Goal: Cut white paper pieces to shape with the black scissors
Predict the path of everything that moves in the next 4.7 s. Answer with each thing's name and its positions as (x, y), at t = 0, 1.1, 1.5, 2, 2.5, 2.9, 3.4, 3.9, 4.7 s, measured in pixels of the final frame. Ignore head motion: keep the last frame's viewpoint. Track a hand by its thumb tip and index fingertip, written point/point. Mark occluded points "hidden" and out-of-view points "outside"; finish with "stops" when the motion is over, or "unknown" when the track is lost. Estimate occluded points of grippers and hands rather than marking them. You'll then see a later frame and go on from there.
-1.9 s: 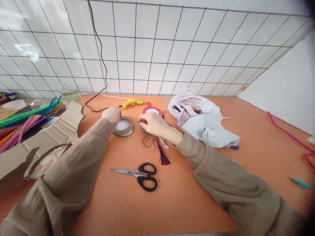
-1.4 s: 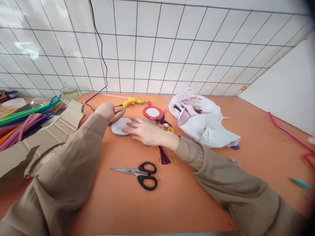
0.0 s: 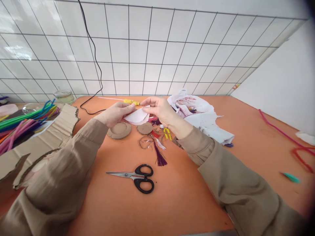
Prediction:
white round paper piece: (137, 117) (139, 118) (139, 120) (138, 122) (138, 124) (138, 126) (137, 128) (139, 125) (137, 124)
left hand: (140, 105)/(139, 114) (141, 112)/(138, 117) (140, 113)/(137, 120) (143, 113)/(137, 119) (139, 119)/(135, 121) (140, 122)/(134, 124) (141, 126)/(135, 126) (140, 124)/(134, 125) (139, 118)/(137, 120)
right hand: (142, 110)/(141, 105) (138, 109)/(141, 114) (138, 115)/(141, 119) (137, 115)/(142, 116) (137, 115)/(141, 117) (137, 118)/(141, 119) (136, 119)/(141, 121) (137, 105)/(141, 114) (137, 118)/(141, 116)

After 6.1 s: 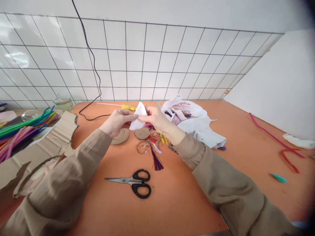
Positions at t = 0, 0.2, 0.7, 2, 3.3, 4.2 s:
white round paper piece: (138, 117) (140, 116) (141, 113) (141, 107) (141, 113) (144, 115)
left hand: (142, 117)/(136, 119) (141, 116)/(138, 119) (143, 114)/(138, 117) (142, 107)/(140, 111) (140, 110)/(138, 111) (142, 111)/(139, 113)
right hand: (137, 119)/(138, 116) (139, 118)/(138, 115) (140, 115)/(141, 113) (141, 109)/(137, 105) (138, 110)/(139, 108) (141, 107)/(141, 109)

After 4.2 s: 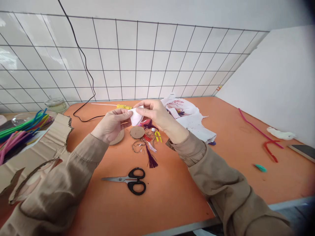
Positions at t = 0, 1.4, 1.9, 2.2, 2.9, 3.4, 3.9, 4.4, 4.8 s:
white round paper piece: (136, 116) (139, 104) (136, 107) (138, 107) (137, 110) (138, 112) (138, 110) stops
left hand: (134, 112)/(132, 114) (137, 109)/(138, 114) (140, 114)/(137, 113) (139, 115)/(138, 113) (138, 111)/(136, 116) (143, 111)/(138, 117) (137, 105)/(139, 116) (145, 114)/(140, 118) (145, 114)/(141, 117)
right hand: (133, 109)/(134, 111) (139, 109)/(140, 111) (138, 109)/(137, 97) (138, 110)/(139, 103) (138, 112)/(145, 114) (137, 113)/(143, 115) (138, 112)/(144, 113) stops

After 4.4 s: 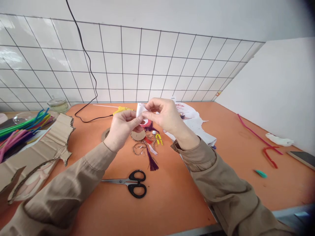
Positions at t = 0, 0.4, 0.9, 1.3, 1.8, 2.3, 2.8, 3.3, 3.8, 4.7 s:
white round paper piece: (141, 110) (141, 110) (139, 108) (139, 111) (139, 111) (143, 111) (141, 107) (140, 114) (138, 112) (135, 116)
left hand: (148, 116)/(143, 120) (148, 116)/(144, 119) (142, 111)/(138, 117) (143, 113)/(137, 117) (141, 110)/(132, 112) (141, 114)/(137, 114) (137, 103)/(134, 110) (136, 104)/(137, 114) (147, 121)/(141, 115) (137, 116)/(138, 115)
right hand: (141, 113)/(147, 114) (141, 113)/(146, 114) (137, 116)/(142, 111) (137, 117)/(145, 118) (142, 116)/(147, 115) (147, 109)/(151, 111) (145, 110)/(151, 111) (138, 118)/(145, 116) (138, 117)/(143, 116) (140, 116)/(143, 116)

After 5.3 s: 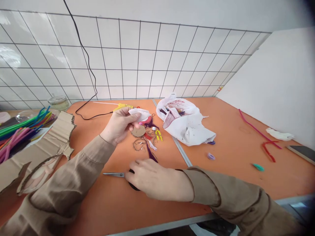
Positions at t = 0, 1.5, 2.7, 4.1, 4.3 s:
white round paper piece: (139, 114) (130, 112) (132, 113) (133, 117) (134, 117)
black-handled scissors: (127, 176) (132, 177) (152, 119) hidden hidden
right hand: (138, 180)/(136, 182) (141, 181)/(137, 176) (150, 135)/(153, 125) unknown

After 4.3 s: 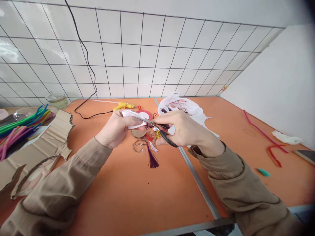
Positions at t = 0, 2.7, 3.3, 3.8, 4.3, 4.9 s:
white round paper piece: (134, 119) (130, 116) (130, 116) (130, 115) (115, 104) (136, 121)
left hand: (144, 122)/(145, 121) (140, 121)/(141, 123) (141, 121)/(140, 123) (141, 120)/(140, 123) (128, 103)/(125, 106) (149, 124)/(146, 124)

